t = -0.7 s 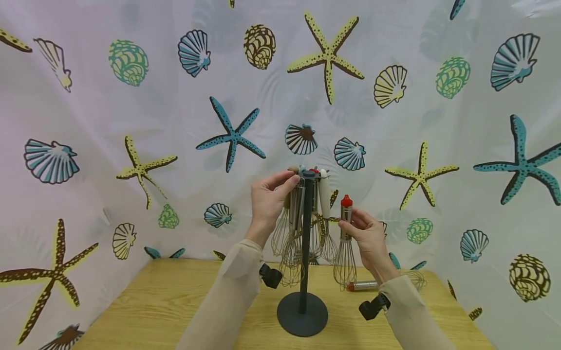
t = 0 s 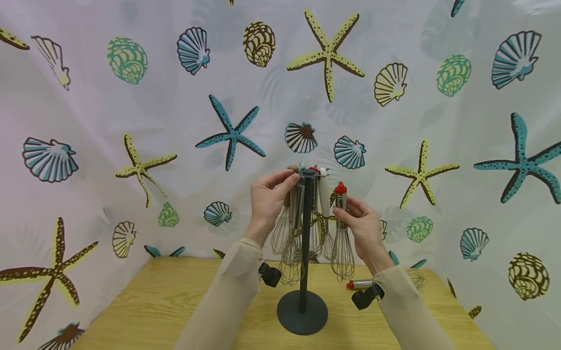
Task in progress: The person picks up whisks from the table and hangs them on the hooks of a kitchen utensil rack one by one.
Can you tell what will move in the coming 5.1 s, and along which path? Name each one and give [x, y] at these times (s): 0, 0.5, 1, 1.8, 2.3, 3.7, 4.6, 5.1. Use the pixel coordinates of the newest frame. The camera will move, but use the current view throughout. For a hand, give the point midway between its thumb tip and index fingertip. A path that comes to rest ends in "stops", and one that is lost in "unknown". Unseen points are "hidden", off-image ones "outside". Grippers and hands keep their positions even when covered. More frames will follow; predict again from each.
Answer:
steel whisk with small red cap: [341, 228] [340, 220] [340, 217] [329, 218] [323, 219] stops
right hand: [319, 200] [315, 193] [313, 190] [304, 192] [305, 194] [310, 206] [317, 222] [324, 232]

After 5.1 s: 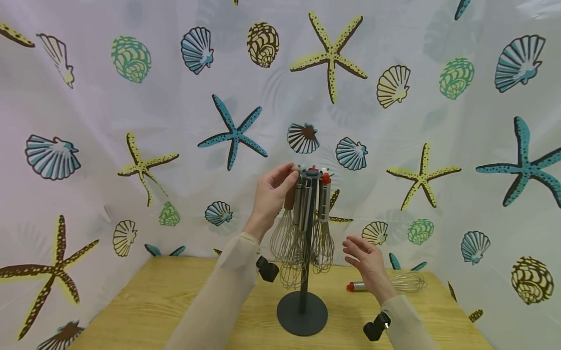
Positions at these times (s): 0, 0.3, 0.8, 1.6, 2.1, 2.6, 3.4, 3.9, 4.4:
steel whisk with wide red cap: [392, 284] [392, 284] [392, 284] [392, 284] [392, 284] [392, 284] [392, 284] [392, 284] [378, 290]
right hand: [326, 233] [327, 234] [329, 234] [331, 235] [331, 243] [336, 256] [336, 267] [340, 273] [342, 273]

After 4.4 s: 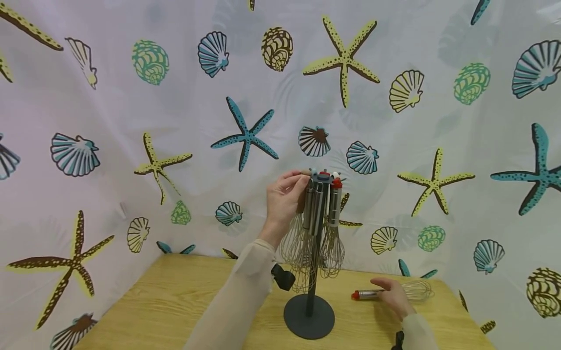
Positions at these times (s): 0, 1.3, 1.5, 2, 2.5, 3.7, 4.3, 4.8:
steel whisk with wide red cap: [392, 293] [395, 306] [395, 306] [392, 297] [389, 292] [382, 275] [372, 259] [365, 246]
right hand: [350, 276] [350, 292] [350, 292] [349, 280] [348, 271] [351, 248] [345, 232] [338, 222]

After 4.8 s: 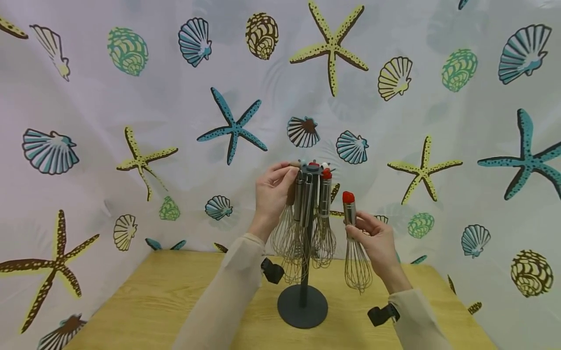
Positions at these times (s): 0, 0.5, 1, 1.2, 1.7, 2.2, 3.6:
steel whisk with wide red cap: [353, 237] [346, 232] [338, 227] [336, 223] [336, 220] [330, 220] [323, 221]
right hand: [328, 214] [322, 212] [313, 207] [310, 203] [308, 199] [303, 199] [309, 209]

